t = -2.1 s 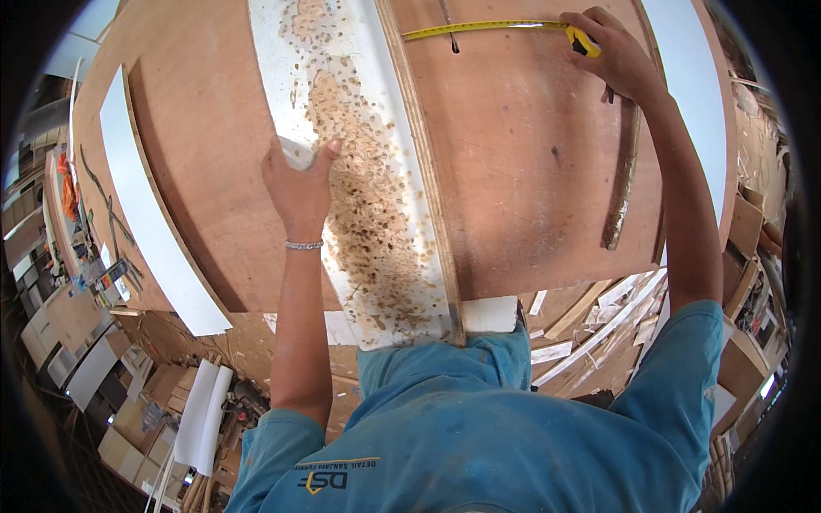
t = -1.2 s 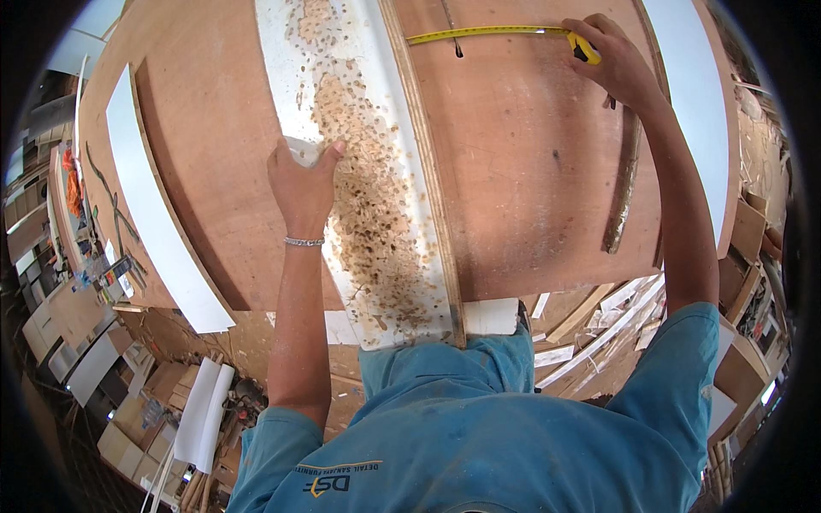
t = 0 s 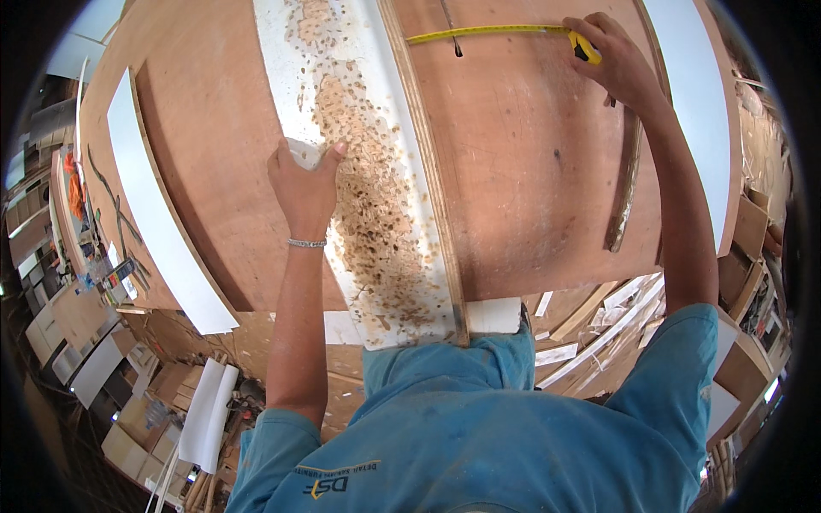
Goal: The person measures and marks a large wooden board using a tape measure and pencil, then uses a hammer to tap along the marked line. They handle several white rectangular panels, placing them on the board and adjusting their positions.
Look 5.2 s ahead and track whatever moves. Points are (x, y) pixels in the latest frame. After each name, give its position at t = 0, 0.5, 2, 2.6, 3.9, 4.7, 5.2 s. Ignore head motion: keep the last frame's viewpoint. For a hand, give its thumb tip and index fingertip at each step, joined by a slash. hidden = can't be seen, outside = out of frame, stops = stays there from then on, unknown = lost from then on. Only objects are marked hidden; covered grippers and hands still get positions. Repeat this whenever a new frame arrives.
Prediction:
yellow tape measure: (584, 47) (584, 50) (584, 5) (584, 5) (584, 5) (584, 5) (616, 4)
wooden-handled hammer: (629, 172) (629, 172) (459, 290) (437, 280) outside outside (258, 63)
left hand: (345, 146)/(290, 143) (340, 143)/(299, 145) (356, 133)/(305, 104) stops
right hand: (575, 57)/(566, 22) (575, 58)/(567, 24) (476, 319)/(486, 303) (460, 311)/(473, 298) outside outside (589, 14)/outside

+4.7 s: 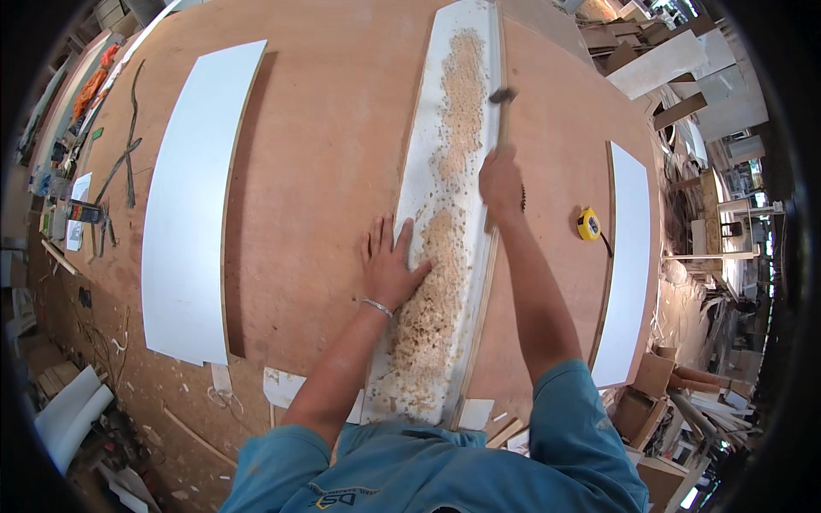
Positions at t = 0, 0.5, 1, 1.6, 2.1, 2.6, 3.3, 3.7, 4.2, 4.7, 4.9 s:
yellow tape measure: (588, 226) (600, 223) (441, 337) (321, 314) stops
wooden-handled hammer: (498, 139) (403, 162) stops
white rectangular panel: (626, 263) (626, 263) (626, 263) (626, 263) (626, 263) (620, 274) (498, 406) (474, 408) (494, 396) (504, 373) (505, 353)
right hand: (490, 155)/(498, 157) (579, 224)/(591, 207) (530, 354)/(549, 337) (565, 370)/(554, 356) (558, 379)/(547, 374) (613, 352)/(627, 343) (560, 380)/(562, 366) (525, 374)/(536, 343) (537, 370)/(547, 340) (548, 344)/(556, 316) (547, 317)/(556, 290)

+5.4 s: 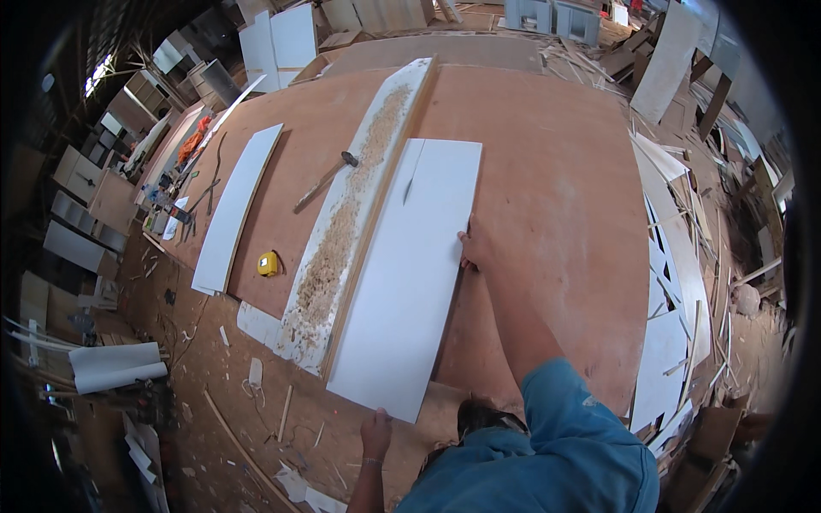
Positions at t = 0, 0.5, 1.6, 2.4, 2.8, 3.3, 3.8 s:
white rectangular panel: (410, 273) (424, 229) (441, 167) (450, 155) (451, 151) (501, 144) (516, 163)
narrow white strip: hidden hidden hidden hidden hidden (419, 147) (419, 116)
left hand: (380, 410)/(391, 421) (395, 358)/(404, 370) (357, 154)/(355, 162) (434, 137)/(420, 129) (441, 136)/(426, 123) (444, 121)/(433, 105) (435, 105)/(432, 85)
right hand: (462, 233)/(475, 215) (471, 214)/(471, 210) (454, 277)/(459, 260) (459, 245)/(462, 228) (463, 231)/(463, 212) (532, 182)/(543, 171) (536, 239)/(559, 227)

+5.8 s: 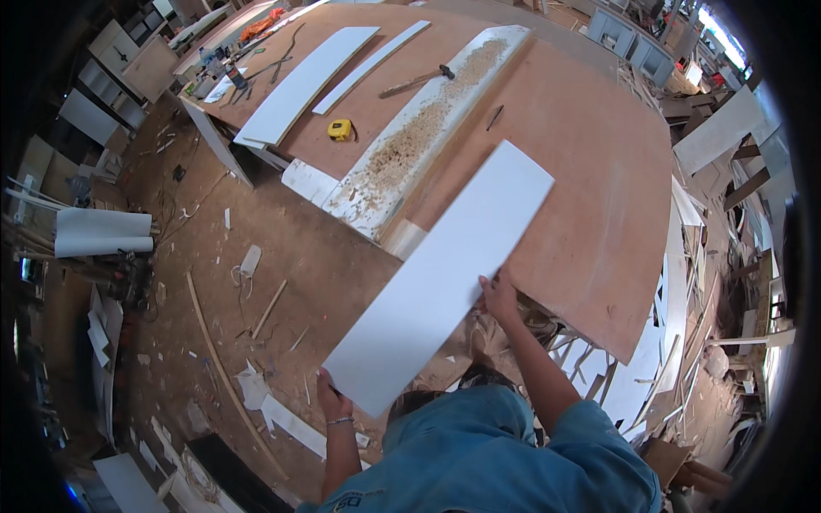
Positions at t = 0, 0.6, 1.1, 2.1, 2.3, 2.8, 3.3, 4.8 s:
white rectangular panel: (440, 276) (421, 249) (435, 229) (480, 160) (485, 144) (504, 120) (520, 106) (554, 96)
left hand: (323, 367)/(333, 361) (335, 373)/(341, 380) (359, 359)/(363, 374) (423, 255)/(426, 273) (429, 239)/(432, 257) (455, 209)/(458, 217) (477, 39)/(471, 45) (520, 89)/(513, 70)
right hand: (485, 276)/(501, 263) (461, 246)/(480, 229) (475, 222)/(490, 208) (455, 275)/(463, 253) (459, 257)/(467, 237) (484, 224)/(486, 209) (500, 192)/(499, 174) (555, 146)/(564, 139)

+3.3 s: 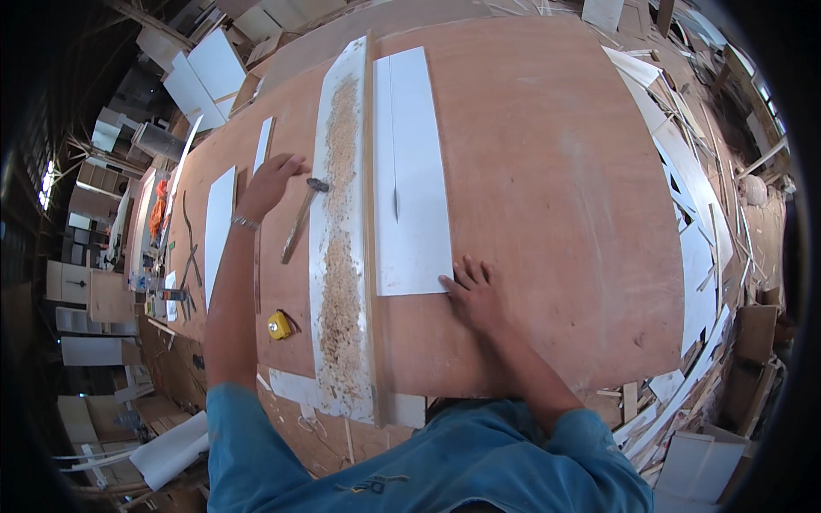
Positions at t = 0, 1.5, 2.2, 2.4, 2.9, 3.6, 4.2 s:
white rectangular panel: (410, 173) (438, 115) (494, 98) (497, 94) (541, 152) (559, 284) (448, 424)
narrow white strip: hidden (388, 154) (379, 115) (338, 109) (278, 192) stops
left hand: (298, 159)/(302, 164) (400, 128)/(377, 109) (389, 91)/(375, 78) (338, 80)/(321, 73) (234, 183)/(222, 182) (538, 436)/(536, 401) outside/(424, 508)
right hand: (456, 295)/(443, 279) (482, 184)/(486, 165) (516, 189)/(542, 151) (518, 192)/(544, 153) (557, 291)/(590, 255) (558, 399)/(534, 380) (475, 402)/(482, 374)

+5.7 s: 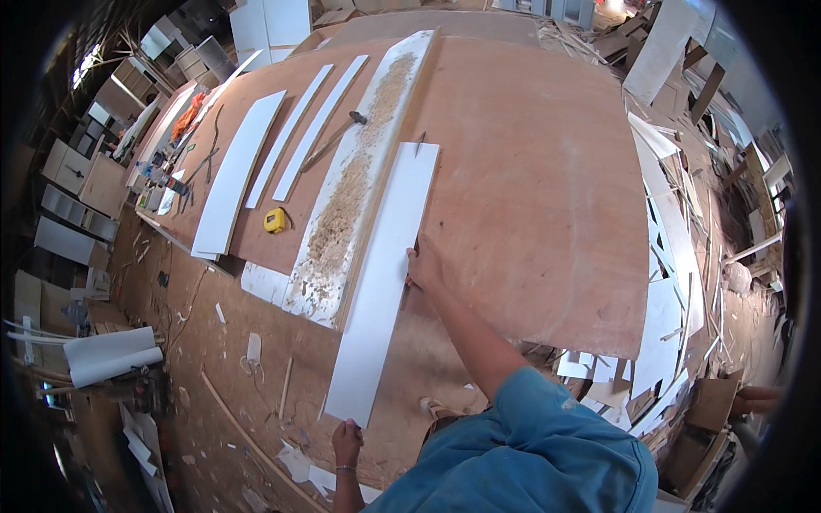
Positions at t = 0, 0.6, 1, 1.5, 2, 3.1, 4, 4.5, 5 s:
white rectangular panel: (386, 280) (402, 226) (409, 195) (414, 168) (424, 143) (437, 107) (482, 72) (520, 87) (520, 88)
narrow white strip: hidden hidden hidden hidden hidden hidden (431, 97) (436, 75) (424, 65)
left hand: (349, 419)/(358, 430) (365, 354)/(376, 368) (373, 311)/(383, 327) (382, 276)/(389, 292) (405, 239)/(413, 252) (429, 108)/(426, 111) (436, 108)/(426, 90) (443, 85)/(442, 73) (422, 67)/(421, 59)
right hand: (410, 252)/(421, 233) (409, 312)/(408, 294) (405, 315)/(407, 289) (405, 285)/(415, 254) (424, 247)/(430, 228) (436, 186)/(441, 172) (488, 133)/(499, 122) (542, 156)/(551, 145) (541, 156)/(552, 146)

